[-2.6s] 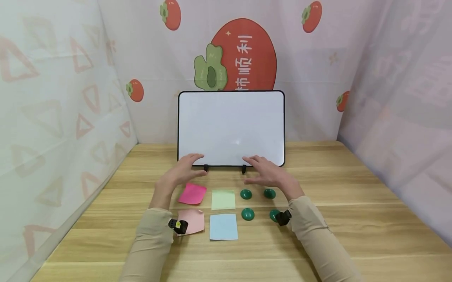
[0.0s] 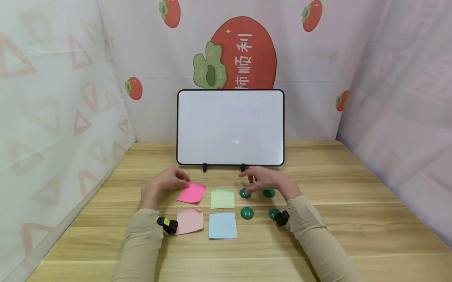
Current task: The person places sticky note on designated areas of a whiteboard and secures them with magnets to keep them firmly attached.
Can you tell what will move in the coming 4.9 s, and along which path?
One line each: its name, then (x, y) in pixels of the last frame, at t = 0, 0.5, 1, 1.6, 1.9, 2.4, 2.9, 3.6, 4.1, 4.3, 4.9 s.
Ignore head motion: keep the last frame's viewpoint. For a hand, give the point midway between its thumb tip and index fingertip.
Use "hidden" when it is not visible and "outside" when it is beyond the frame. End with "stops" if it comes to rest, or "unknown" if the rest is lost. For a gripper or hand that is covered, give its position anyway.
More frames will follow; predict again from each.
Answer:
hot pink sticky note: (191, 193) (191, 192) (191, 192) (191, 192) (191, 192) (191, 192) (193, 191) (195, 182) (197, 164) (196, 155) (195, 138)
round green magnet: (245, 193) (245, 193) (245, 193) (245, 193) (245, 193) (244, 193) (243, 192) (237, 187) (235, 183) stops
left hand: (188, 183) (187, 185) (187, 185) (187, 185) (187, 185) (187, 185) (187, 185) (186, 175) (188, 157) (187, 148) (186, 133)
right hand: (242, 186) (243, 189) (244, 192) (245, 194) (245, 194) (244, 195) (244, 194) (238, 190) (236, 185) stops

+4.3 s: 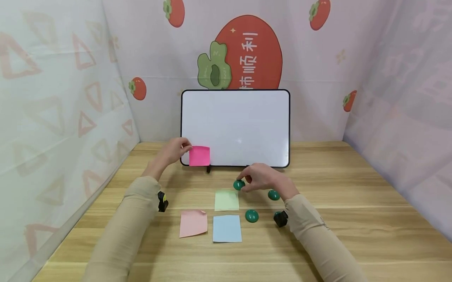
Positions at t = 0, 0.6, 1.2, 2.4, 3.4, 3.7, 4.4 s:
hot pink sticky note: (200, 156) (199, 139) (202, 141) (199, 142) stops
round green magnet: (239, 185) (237, 184) (233, 177) (210, 147) (199, 135) stops
left hand: (191, 149) (189, 134) stops
right hand: (240, 187) (238, 187) (233, 180) (211, 149) (199, 135) stops

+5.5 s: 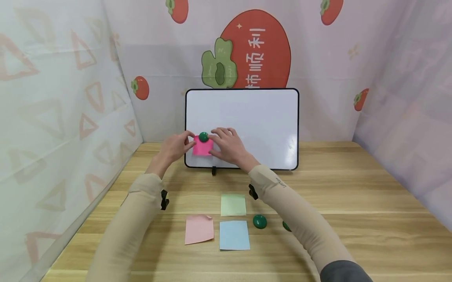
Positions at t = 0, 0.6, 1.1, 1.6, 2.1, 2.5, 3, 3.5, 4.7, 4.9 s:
left hand: (194, 141) (195, 148) (199, 158) (202, 170) (203, 186) (202, 196) (197, 211) (190, 221) stops
right hand: (208, 144) (218, 151) (226, 159) (234, 169) (242, 183) (246, 194) (253, 205) (258, 216) (258, 223) (259, 223)

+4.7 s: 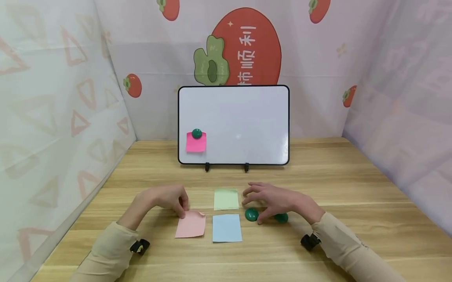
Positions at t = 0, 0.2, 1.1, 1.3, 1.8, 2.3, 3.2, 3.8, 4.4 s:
pale pink sticky note: (191, 225) (190, 225) (188, 225) (188, 224) (191, 221) (192, 214) (195, 202) (198, 194) (208, 176)
left hand: (182, 216) (182, 216) (184, 215) (185, 214) (187, 210) (189, 203) (191, 191) (192, 184) (201, 168)

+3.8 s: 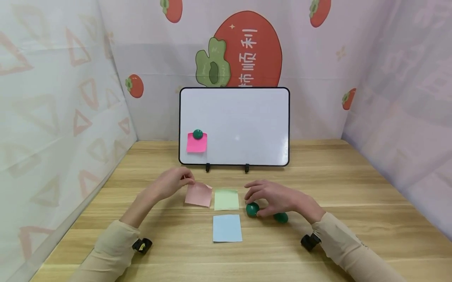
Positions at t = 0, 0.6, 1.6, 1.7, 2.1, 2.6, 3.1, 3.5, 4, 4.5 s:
pale pink sticky note: (198, 194) (209, 177) (218, 151) (218, 149) (219, 144) stops
round green magnet: (253, 209) (252, 209) (252, 209) (252, 208) (253, 208) (254, 207) (251, 198) (242, 183) (232, 161) (224, 143)
left hand: (193, 184) (202, 169) (212, 143) (212, 140) (212, 137) stops
right hand: (252, 211) (251, 210) (252, 210) (252, 209) (253, 210) (252, 209) (251, 201) (241, 186) (231, 163) (223, 144)

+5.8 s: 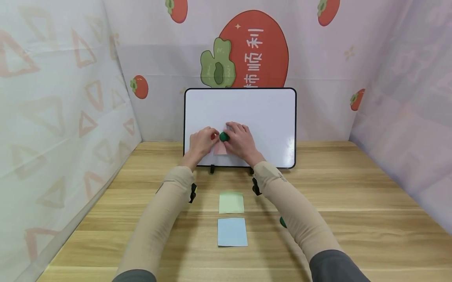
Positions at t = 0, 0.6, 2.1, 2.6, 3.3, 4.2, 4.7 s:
left hand: (219, 136) (218, 137) (220, 156) (221, 168) (223, 187) (224, 208) (224, 224)
right hand: (224, 135) (225, 136) (233, 149) (240, 158) (251, 176) (265, 197) (275, 206)

